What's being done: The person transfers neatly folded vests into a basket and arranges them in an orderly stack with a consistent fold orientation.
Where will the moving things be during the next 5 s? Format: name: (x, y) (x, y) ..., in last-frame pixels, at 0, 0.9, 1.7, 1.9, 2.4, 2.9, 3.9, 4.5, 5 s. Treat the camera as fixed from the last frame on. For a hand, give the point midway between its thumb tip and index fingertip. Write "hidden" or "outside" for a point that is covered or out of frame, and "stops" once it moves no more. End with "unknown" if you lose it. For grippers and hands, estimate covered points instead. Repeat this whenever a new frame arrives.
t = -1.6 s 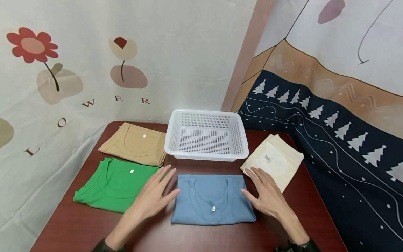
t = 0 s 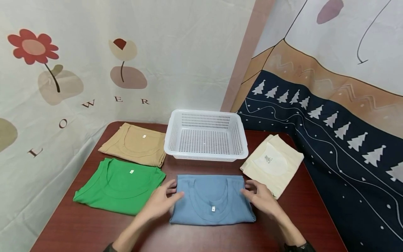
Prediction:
folded blue vest: (212, 200) (212, 200) (212, 200) (211, 200) (211, 200) (212, 196) (214, 179) (213, 161) (213, 147)
left hand: (179, 187) (182, 188) (183, 195) (184, 195) (181, 195) (179, 190) (178, 173) (178, 153) (180, 139)
right hand: (245, 186) (241, 190) (237, 191) (237, 193) (240, 190) (243, 190) (248, 169) (248, 152) (247, 139)

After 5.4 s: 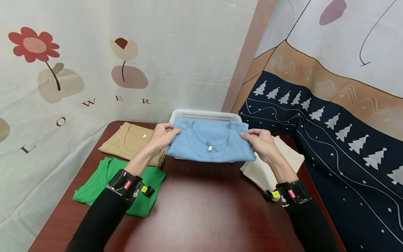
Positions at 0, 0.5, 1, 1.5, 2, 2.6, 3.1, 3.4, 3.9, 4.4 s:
left hand: (179, 132) (181, 128) (181, 126) (181, 127) (182, 124) (182, 124) (184, 130) (184, 132) (188, 132) (191, 130)
right hand: (242, 134) (239, 131) (236, 128) (235, 131) (233, 129) (229, 132) (232, 133) (230, 134) (223, 133) (222, 135)

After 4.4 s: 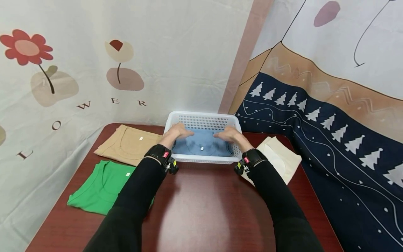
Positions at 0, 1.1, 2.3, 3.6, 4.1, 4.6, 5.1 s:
left hand: (188, 132) (196, 126) (184, 136) (128, 150) (108, 156) (98, 161) (98, 166)
right hand: (220, 136) (216, 129) (202, 144) (161, 184) (154, 191) (151, 184) (153, 181)

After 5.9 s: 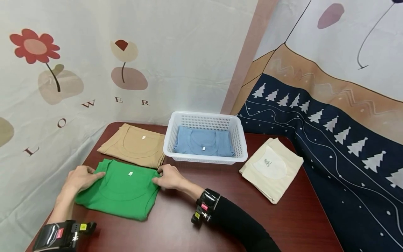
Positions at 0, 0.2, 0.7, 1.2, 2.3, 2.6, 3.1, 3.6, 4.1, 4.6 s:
folded green vest: (120, 189) (119, 189) (117, 190) (117, 190) (118, 190) (118, 190) (117, 190) (123, 192) (134, 192) (143, 190)
left hand: (96, 173) (97, 173) (97, 172) (97, 173) (98, 175) (96, 172) (98, 175) (104, 179) (111, 179) (118, 176)
right hand: (154, 178) (156, 182) (154, 179) (154, 181) (141, 189) (141, 189) (143, 189) (152, 190) (165, 191) (176, 190)

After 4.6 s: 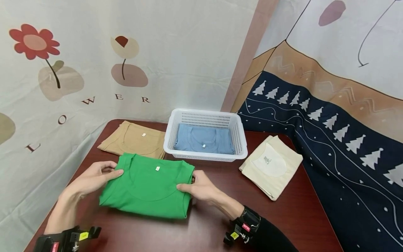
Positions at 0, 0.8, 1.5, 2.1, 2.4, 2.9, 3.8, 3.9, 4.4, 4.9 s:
folded green vest: (149, 185) (179, 172) (198, 165) (204, 150) (206, 144) (208, 133) (208, 130) (208, 130) (206, 133) (205, 135)
left hand: (120, 173) (146, 162) (166, 154) (174, 141) (177, 134) (179, 123) (183, 119) (183, 120) (181, 124) (182, 126)
right hand: (177, 187) (206, 171) (225, 161) (232, 147) (234, 140) (234, 128) (231, 125) (230, 126) (228, 130) (230, 132)

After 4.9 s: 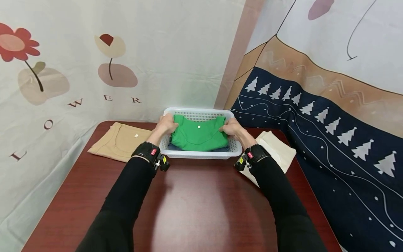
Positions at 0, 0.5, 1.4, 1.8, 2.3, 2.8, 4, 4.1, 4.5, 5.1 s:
left hand: (175, 125) (174, 125) (174, 132) (175, 133) (183, 131) (183, 127) (187, 121) (186, 122) (185, 125) (184, 133)
right hand: (224, 130) (224, 131) (223, 132) (220, 134) (217, 133) (217, 133) (215, 126) (215, 127) (216, 131) (218, 138)

